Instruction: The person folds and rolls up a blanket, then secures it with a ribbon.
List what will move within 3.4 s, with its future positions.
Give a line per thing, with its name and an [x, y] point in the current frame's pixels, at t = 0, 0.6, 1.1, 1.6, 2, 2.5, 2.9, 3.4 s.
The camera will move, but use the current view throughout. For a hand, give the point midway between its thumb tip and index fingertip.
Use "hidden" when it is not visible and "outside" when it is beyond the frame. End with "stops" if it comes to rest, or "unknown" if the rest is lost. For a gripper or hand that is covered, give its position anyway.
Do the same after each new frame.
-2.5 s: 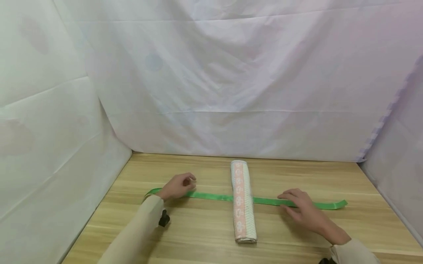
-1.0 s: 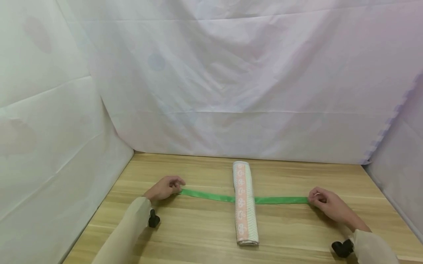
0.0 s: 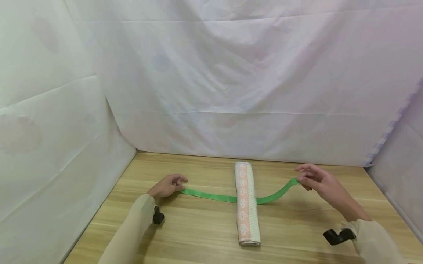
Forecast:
green satin ribbon: [235, 199] [235, 200] [225, 199] [247, 201] [247, 202] [247, 201] [253, 200] [232, 209]
left hand: [185, 185] [186, 186] [186, 186] [186, 187] [186, 186] [186, 185] [188, 179] [207, 174]
right hand: [300, 176] [271, 176] [225, 197] [213, 216] [210, 218] [205, 219] [210, 203] [210, 180]

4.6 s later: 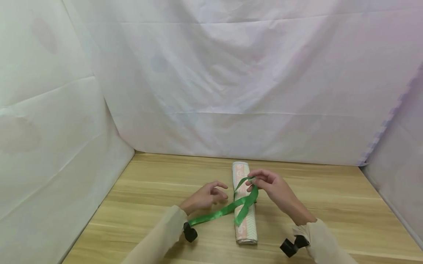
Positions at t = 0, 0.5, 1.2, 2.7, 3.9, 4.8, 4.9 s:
left hand: [227, 195] [231, 202] [228, 201] [236, 199] stops
right hand: [251, 180] [268, 180] [278, 207] [249, 195] [248, 203] [246, 194] [246, 194]

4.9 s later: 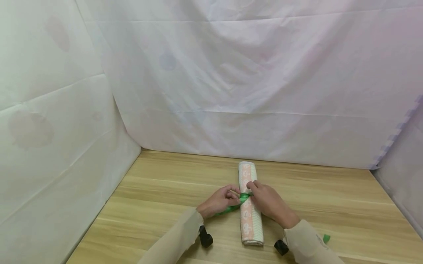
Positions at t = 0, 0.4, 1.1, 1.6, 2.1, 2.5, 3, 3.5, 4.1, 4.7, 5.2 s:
right hand: [252, 194] [252, 193] [252, 195] [255, 200] [256, 197] [257, 195] [258, 192] [261, 198] [265, 199] [268, 197] [272, 194]

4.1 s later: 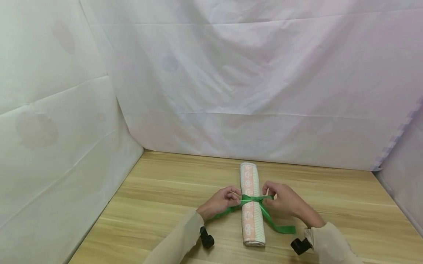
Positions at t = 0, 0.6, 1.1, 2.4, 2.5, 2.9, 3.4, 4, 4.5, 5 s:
left hand: [242, 200] [242, 201] [242, 200] [242, 202] [242, 202] [241, 201] [240, 199] [237, 195] [233, 195] [231, 199]
right hand: [266, 200] [269, 197] [273, 195] [284, 201] [285, 201] [288, 195] [293, 194] [295, 197] [296, 204] [295, 209]

